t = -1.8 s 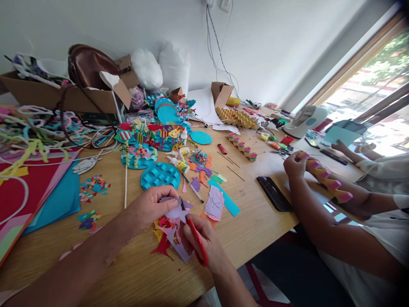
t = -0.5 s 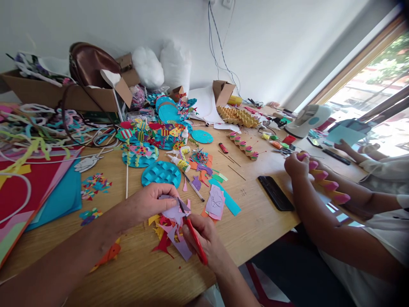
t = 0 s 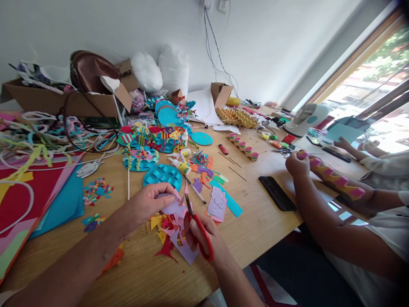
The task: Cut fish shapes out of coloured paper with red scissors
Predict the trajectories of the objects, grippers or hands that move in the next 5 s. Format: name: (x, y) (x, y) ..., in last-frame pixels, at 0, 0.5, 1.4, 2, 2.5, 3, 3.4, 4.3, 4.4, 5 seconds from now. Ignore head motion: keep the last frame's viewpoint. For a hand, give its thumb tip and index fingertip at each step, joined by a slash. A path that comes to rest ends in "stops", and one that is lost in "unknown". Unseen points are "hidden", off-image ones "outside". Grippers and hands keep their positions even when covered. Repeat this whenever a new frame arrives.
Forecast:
red scissors: (195, 223) (201, 192) (188, 180) (185, 181) (183, 182) (180, 184) (177, 192) (220, 190) (219, 192) (236, 188)
purple paper fish: (173, 205) (177, 197) (156, 183) (158, 181) (110, 200) (88, 262) (89, 254) stops
purple paper piece with fish outline: (217, 204) (217, 204) (217, 204) (217, 204) (217, 204) (217, 204) (217, 204) (217, 204) (217, 204) (226, 191)
left hand: (179, 198)/(175, 202) (178, 184)/(177, 186) (156, 168)/(158, 177) (161, 173)/(155, 182) (122, 186)/(120, 193) (98, 240)/(103, 243) (115, 227)/(117, 225) (180, 222)/(180, 230) (180, 221)/(180, 230) (182, 217)/(179, 223)
right hand: (187, 218)/(190, 237) (181, 202)/(188, 197) (169, 187)/(174, 183) (169, 184)/(174, 184) (169, 186)/(174, 186) (166, 190)/(170, 189) (168, 196)/(173, 196) (221, 202)/(218, 190) (221, 201)/(217, 190) (230, 191)/(230, 191)

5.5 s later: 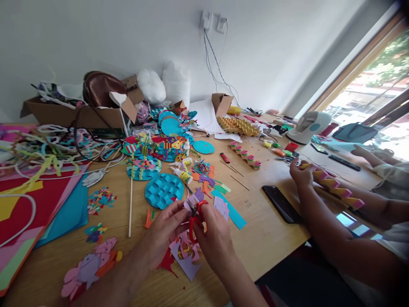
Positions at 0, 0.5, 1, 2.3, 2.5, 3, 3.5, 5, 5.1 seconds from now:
red scissors: (194, 217) (193, 209) (190, 184) (179, 220) (179, 223) (179, 222) (181, 225) (186, 230) (185, 231)
purple paper piece with fish outline: (193, 202) (176, 198) (167, 182) (147, 181) (150, 182) (154, 185) (156, 188) (159, 193) (159, 194)
left hand: (191, 208)/(194, 204) (179, 200)/(178, 195) (169, 185)/(166, 180) (159, 185)/(159, 187) (162, 187)/(163, 189) (165, 187)/(167, 188) (168, 192)/(169, 191) (168, 198)/(169, 202) (169, 198)/(169, 201)
right hand: (199, 219)/(195, 221) (186, 207)/(188, 206) (170, 191)/(180, 184) (165, 215)/(175, 231) (165, 216)/(176, 236) (162, 217)/(172, 235) (165, 219)/(175, 240) (178, 223)/(183, 248) (175, 229)/(183, 249)

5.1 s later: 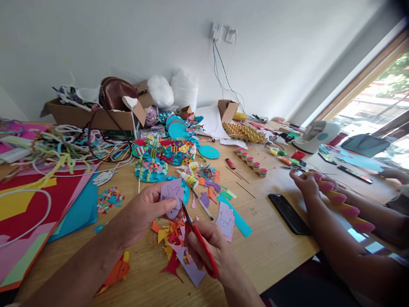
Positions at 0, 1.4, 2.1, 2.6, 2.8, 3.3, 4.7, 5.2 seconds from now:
red scissors: (196, 235) (199, 236) (202, 239) (201, 235) (200, 237) (204, 239) (207, 242) (206, 245)
purple paper piece with fish outline: (172, 196) (175, 196) (177, 199) (179, 198) (180, 199) (183, 202) (184, 208) (182, 210)
left hand: (181, 201)/(180, 204) (181, 200)/(186, 195) (186, 204)/(186, 207) (189, 202)/(186, 203) (193, 202)/(190, 201) (196, 204)/(193, 202) (197, 213)/(195, 213) (193, 219)/(192, 219)
right hand: (187, 232)/(192, 253) (184, 235)/(201, 248) (190, 235)/(208, 249) (191, 230)/(194, 248) (193, 231)/(193, 250) (196, 230)/(194, 248) (197, 235)/(205, 256) (190, 242)/(204, 259)

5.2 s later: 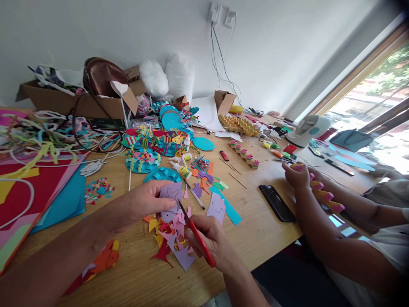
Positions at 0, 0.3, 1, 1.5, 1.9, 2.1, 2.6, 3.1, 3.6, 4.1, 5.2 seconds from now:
purple paper piece with fish outline: (171, 199) (171, 199) (173, 197) (174, 197) (174, 197) (175, 196) stops
left hand: (182, 207)/(182, 208) (182, 208)/(181, 207) (184, 207)/(181, 206) (180, 201)/(185, 200) (182, 200)/(186, 197) (184, 200)/(187, 198) (192, 198)/(191, 192) (192, 197)/(192, 192) (191, 200)/(190, 195) (191, 201)/(191, 196) (186, 200)/(188, 202)
right hand: (179, 229)/(192, 245) (178, 228)/(190, 243) (182, 228)/(201, 241) (181, 228)/(197, 241) (180, 230)/(197, 242) (180, 228)/(197, 242) (185, 221)/(194, 240) (184, 221)/(196, 240) (184, 224)/(195, 242) (186, 224)/(201, 240) (187, 226)/(203, 239)

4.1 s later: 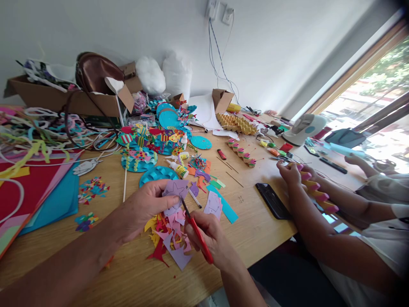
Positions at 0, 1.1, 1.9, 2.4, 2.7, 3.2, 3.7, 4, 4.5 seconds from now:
right hand: (181, 224)/(196, 239) (182, 225)/(198, 238) (183, 219)/(183, 235) (183, 219)/(188, 235) (181, 220)/(187, 234) (179, 219)/(193, 235) (183, 219)/(182, 230) (181, 216)/(189, 233) (181, 215)/(190, 234)

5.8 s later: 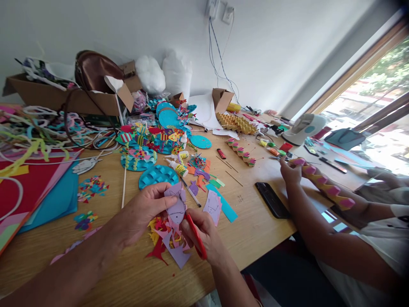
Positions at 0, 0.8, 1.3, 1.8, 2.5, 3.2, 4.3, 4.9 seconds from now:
red scissors: (193, 229) (194, 233) (194, 233) (195, 234) (194, 234) (192, 238) (188, 238) (187, 233)
purple paper piece with fish outline: (176, 202) (182, 205) (181, 204) (180, 207) (182, 207) (179, 213) (170, 221) (152, 211)
left hand: (183, 198)/(179, 200) (184, 197)/(179, 203) (183, 196)/(178, 204) (182, 198)/(180, 203) (184, 198)/(179, 205) (181, 204)/(174, 212) (175, 213)/(171, 220) (162, 204)/(155, 205)
right hand: (180, 217)/(189, 237) (182, 217)/(172, 231) (182, 216)/(180, 234) (181, 219)/(181, 236) (182, 219)/(182, 236) (177, 219)/(175, 238) (173, 228)/(185, 249) (181, 229)/(181, 249)

